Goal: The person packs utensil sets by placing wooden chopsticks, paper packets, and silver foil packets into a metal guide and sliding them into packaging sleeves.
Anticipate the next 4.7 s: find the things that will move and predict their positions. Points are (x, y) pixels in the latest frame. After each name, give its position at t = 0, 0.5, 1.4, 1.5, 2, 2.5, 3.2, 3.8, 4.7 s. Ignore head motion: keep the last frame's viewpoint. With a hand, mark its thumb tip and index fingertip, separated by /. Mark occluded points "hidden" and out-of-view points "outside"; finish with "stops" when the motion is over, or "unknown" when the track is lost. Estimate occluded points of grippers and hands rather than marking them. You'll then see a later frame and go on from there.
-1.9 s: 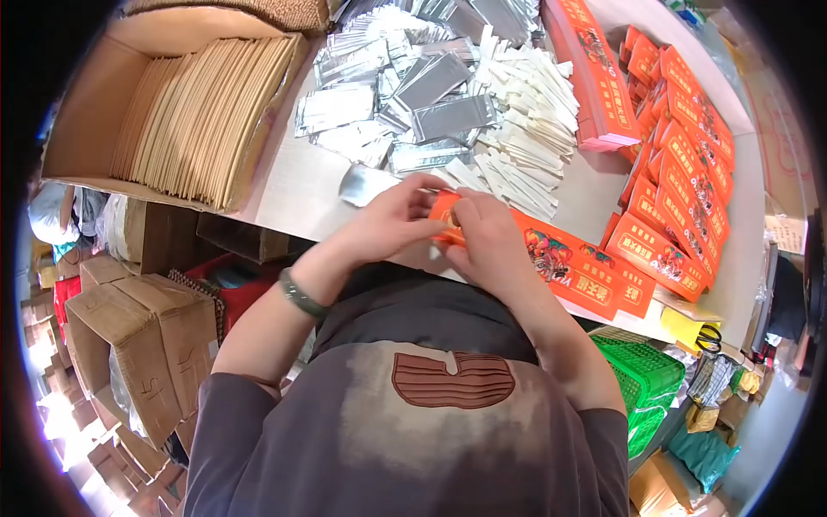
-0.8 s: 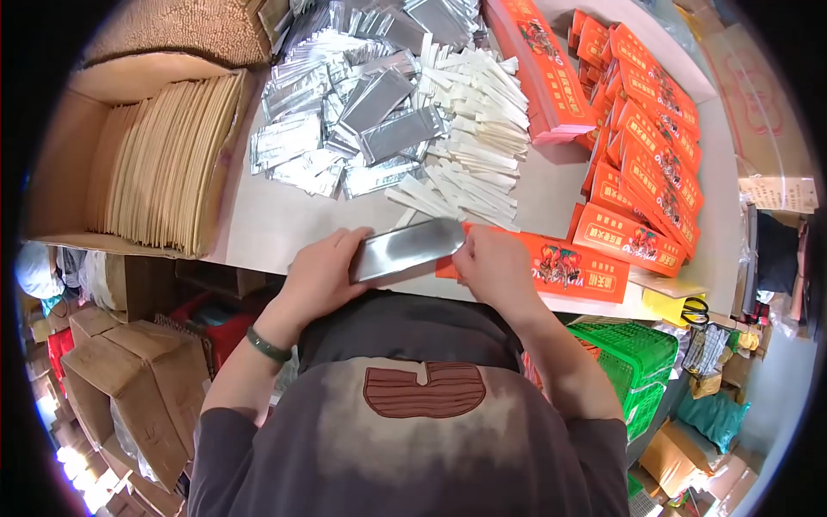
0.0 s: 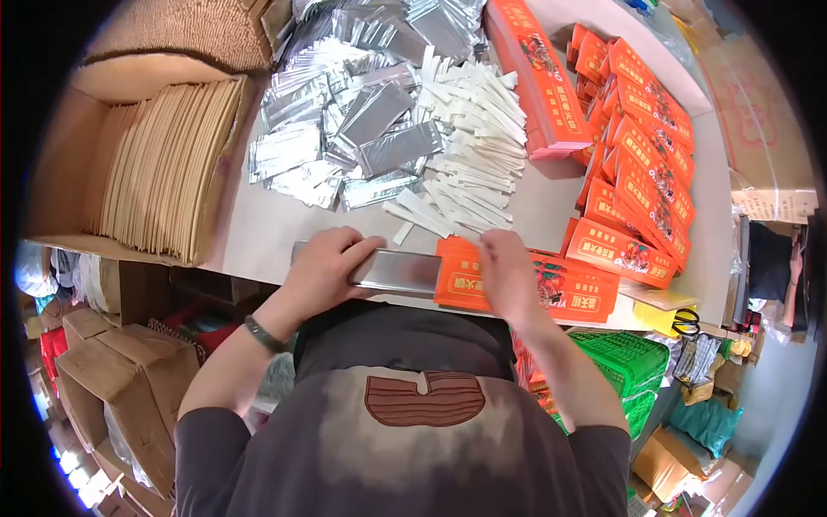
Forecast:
shiny metal guide: (394, 271) (329, 271) (329, 271) (329, 271) (353, 270) (489, 305) (346, 251) stops
orange packaging sleeve: (527, 283) (527, 283) (489, 271) (490, 268) (534, 272) (620, 253) stops
orange packaging sleeve: hidden hidden hidden hidden hidden (534, 273) (619, 253) stops
silver foil packet: hidden (387, 150) (352, 268) hidden hidden hidden hidden hidden hidden
silver foil packet: hidden hidden hidden hidden hidden hidden hidden (364, 156) (318, 249)
left hand: (376, 290)/(382, 242) (179, 200)/(168, 190) (323, 264)/(319, 257) (353, 266)/(344, 247) (333, 271)/(337, 241) (436, 339)/(453, 303) (363, 191)/(352, 149) (177, 210)/(168, 198) (221, 237)/(231, 226)
right hand: (482, 248)/(485, 247) (425, 166)/(416, 156) (396, 296)/(399, 268) (395, 291)/(399, 261) (401, 291)/(398, 283) (436, 284)/(444, 250) (473, 195)/(485, 188) (418, 168)/(421, 162) (347, 256)/(349, 244)

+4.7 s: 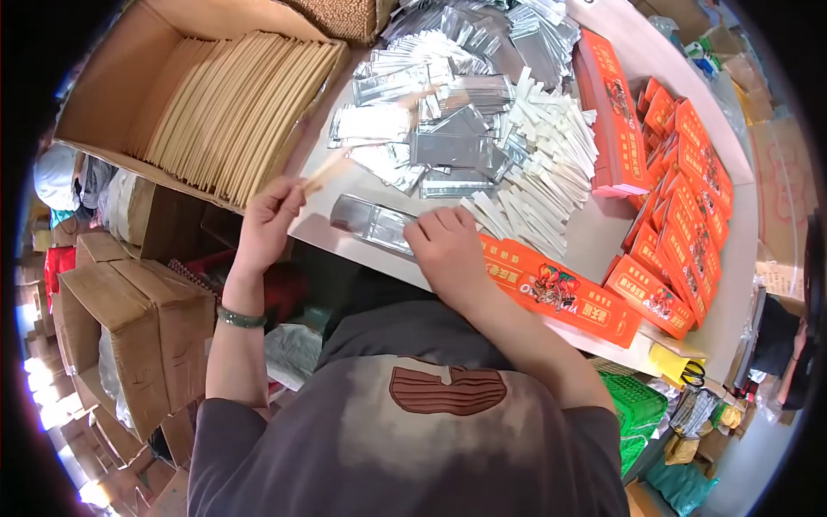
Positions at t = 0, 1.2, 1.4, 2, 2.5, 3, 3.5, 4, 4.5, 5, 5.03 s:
shiny metal guide: (394, 230) (514, 285) (492, 259) (418, 250) (418, 250) (418, 250) (418, 250) (425, 233) (462, 181) (469, 228) (471, 233)
orange packaging sleeve: hidden (585, 302) (587, 303) (551, 293) (551, 293) (551, 293) (543, 291) (552, 302) (650, 297) stops
silver foil packet: hidden hidden hidden hidden (452, 145) (408, 246) (416, 251) hidden hidden hidden hidden
left hand: (295, 190)/(306, 182) (480, 320)/(505, 277) (454, 292)/(460, 257) (361, 171)/(345, 138) (254, 144)/(248, 143) (233, 140)/(230, 136) (375, 240)/(375, 235) (419, 245)/(414, 190) (436, 220)/(419, 192) (432, 260)/(432, 219) (431, 263)/(433, 222)
right hand: (419, 241)/(425, 229) (546, 288)/(555, 261) (505, 278)/(530, 270) (546, 224)/(555, 220) (462, 157)/(458, 149) (426, 247)/(428, 228) (462, 290)/(472, 269) (476, 265)/(477, 237) (638, 235)/(641, 221) (506, 273)/(523, 277) (506, 271)/(522, 276)

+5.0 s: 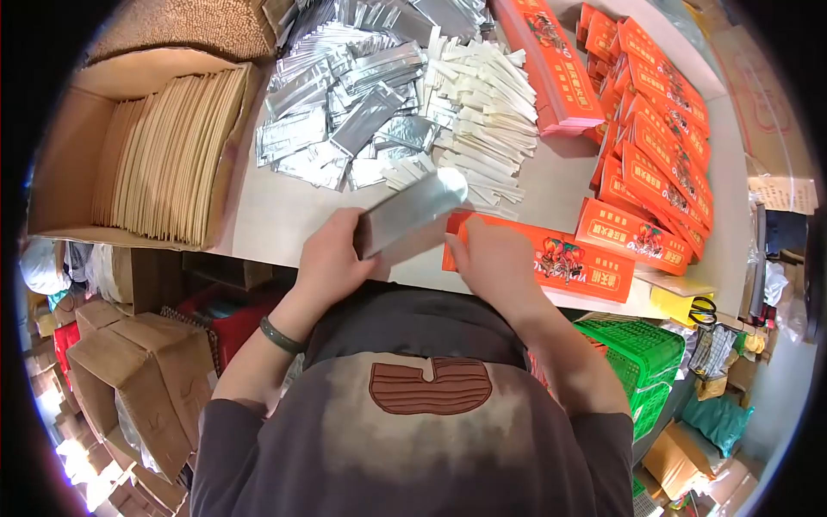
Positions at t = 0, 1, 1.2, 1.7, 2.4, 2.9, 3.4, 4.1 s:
shiny metal guide: (411, 212) (408, 237) (378, 245) (329, 236) (329, 236) (329, 236) (329, 236) (502, 300)
orange packaging sleeve: (548, 258) (552, 259) (517, 249) (500, 251) (500, 251) (513, 247) (500, 252) (631, 250)
pair of wooden chopsticks: hidden hidden hidden hidden (115, 154) (329, 252) hidden hidden
silver foil packet: hidden hidden hidden hidden (353, 131) (349, 236) hidden hidden
left hand: (373, 253)/(364, 212) (364, 275)/(370, 215) (381, 262)/(387, 206) (193, 169)/(172, 160) (175, 204)/(168, 194) (252, 258)/(252, 261) (407, 268)/(396, 201) (447, 313)/(447, 284)
right hand: (454, 242)/(474, 244) (459, 236)/(469, 239) (411, 241)/(422, 238) (504, 177)/(507, 175) (375, 134)/(366, 123) (406, 262)/(408, 235) (401, 257)/(397, 226) (464, 266)/(468, 239)

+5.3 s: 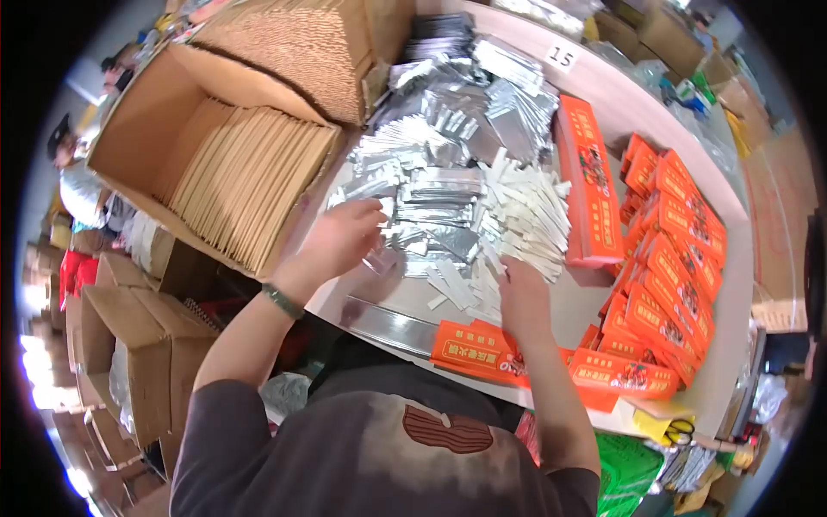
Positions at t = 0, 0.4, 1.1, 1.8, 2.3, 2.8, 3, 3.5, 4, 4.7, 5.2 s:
shiny metal guide: (403, 332) (403, 332) (403, 332) (403, 332) (368, 224) (533, 398) (531, 400) (477, 338) (448, 320) (407, 322) (432, 334)
orange packaging sleeve: hidden hidden hidden hidden (543, 370) (543, 370) (543, 370) (543, 370) (551, 368) (516, 352) (550, 369)
orange packaging sleeve: hidden hidden hidden hidden hidden (632, 319) (644, 279) (635, 317) stops
silver foil packet: hidden (435, 187) (379, 326) hidden hidden hidden hidden hidden hidden hidden hidden
left hand: (374, 229)/(380, 216) (259, 234)/(258, 234) (293, 274)/(296, 265) (418, 344)/(421, 312) (356, 270)/(345, 246) (499, 383)/(525, 355) (500, 380)/(524, 354) (431, 370)/(441, 337) (401, 338)/(407, 305) (393, 336)/(412, 298) (394, 344)/(412, 304)
right hand: (500, 275)/(503, 272) (459, 205)/(462, 202) (399, 328)/(401, 313) (425, 346)/(429, 326) (587, 259)/(582, 248) (648, 333)/(676, 277) (663, 298)/(688, 240) (539, 373)/(549, 341) (474, 338)/(491, 339) (431, 334)/(443, 337) (478, 336)/(487, 338)

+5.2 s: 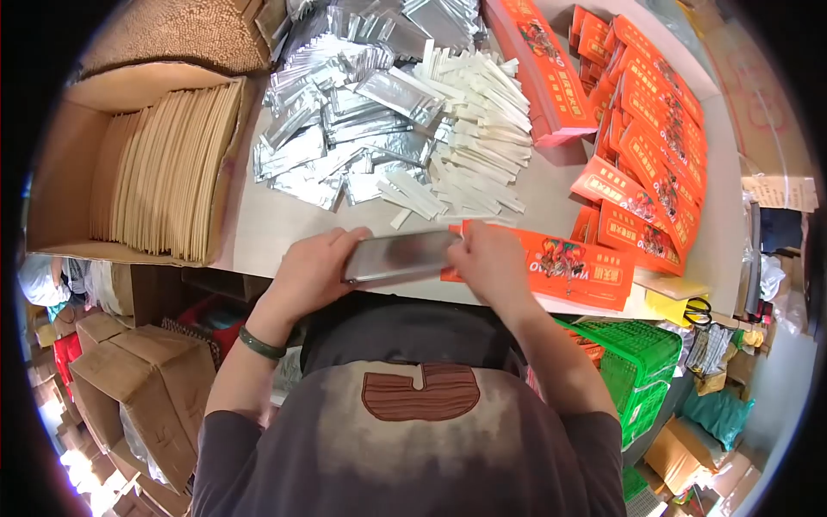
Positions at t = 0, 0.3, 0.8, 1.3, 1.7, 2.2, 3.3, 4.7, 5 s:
shiny metal guide: (404, 256) (341, 252) (341, 252) (341, 252) (341, 252) (341, 252) (372, 235) (348, 257) (348, 257)
orange packaging sleeve: (548, 262) (498, 258) (498, 258) (498, 258) (507, 258) (494, 261) (520, 264) (635, 232) (635, 232)
pair of wooden chopsticks: hidden hidden hidden (246, 138) (343, 253) (454, 238) hidden hidden hidden
silver foil packet: hidden hidden (384, 87) (368, 93) (344, 253) hidden hidden hidden hidden
left hand: (365, 280)/(371, 229) (276, 205)/(249, 169) (177, 198)/(178, 191) (250, 230)/(251, 220) (280, 258)/(275, 257) (375, 249)/(379, 230) (373, 255)/(349, 197) (310, 137)/(292, 104) (385, 177)/(403, 143)
right hand: (457, 244)/(467, 244) (437, 195)/(452, 197) (398, 117)/(399, 114) (412, 115)/(388, 94) (407, 284)/(404, 256) (400, 271)/(402, 244) (425, 264)/(423, 241) (479, 184)/(491, 180) (485, 180)/(489, 176)

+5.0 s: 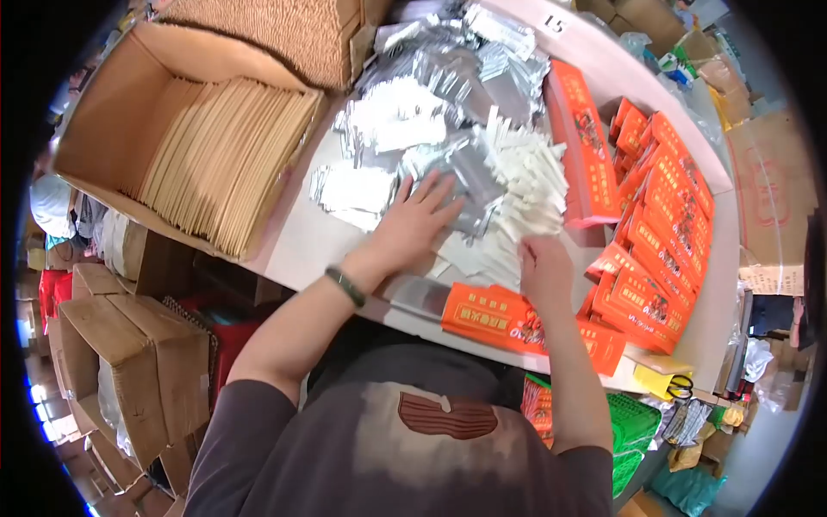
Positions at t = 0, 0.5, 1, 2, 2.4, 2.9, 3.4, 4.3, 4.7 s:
shiny metal guide: (420, 297) (420, 297) (420, 297) (426, 248) (463, 276) (433, 303) (401, 301) stops
orange packaging sleeve: (530, 328) (530, 328) (533, 326) (644, 296) (644, 306) stops
orange packaging sleeve: hidden hidden hidden (576, 347) (557, 331) (534, 322) (539, 321) (539, 321) (532, 318)
left hand: (436, 228)/(459, 203) (232, 200)/(228, 199) (295, 273)/(302, 260) (398, 291)/(382, 269) (426, 313)/(419, 285) (419, 317)/(439, 269) (218, 197)/(217, 188) (345, 267)/(342, 246) (337, 279)/(330, 278)
right hand: (520, 250)/(524, 247) (448, 220)/(444, 211) (447, 325)/(461, 307) (608, 286)/(623, 272) (487, 317)/(504, 307) (455, 294)/(463, 294) (456, 222)/(458, 199) (395, 304)/(399, 295) (455, 333)/(465, 313)

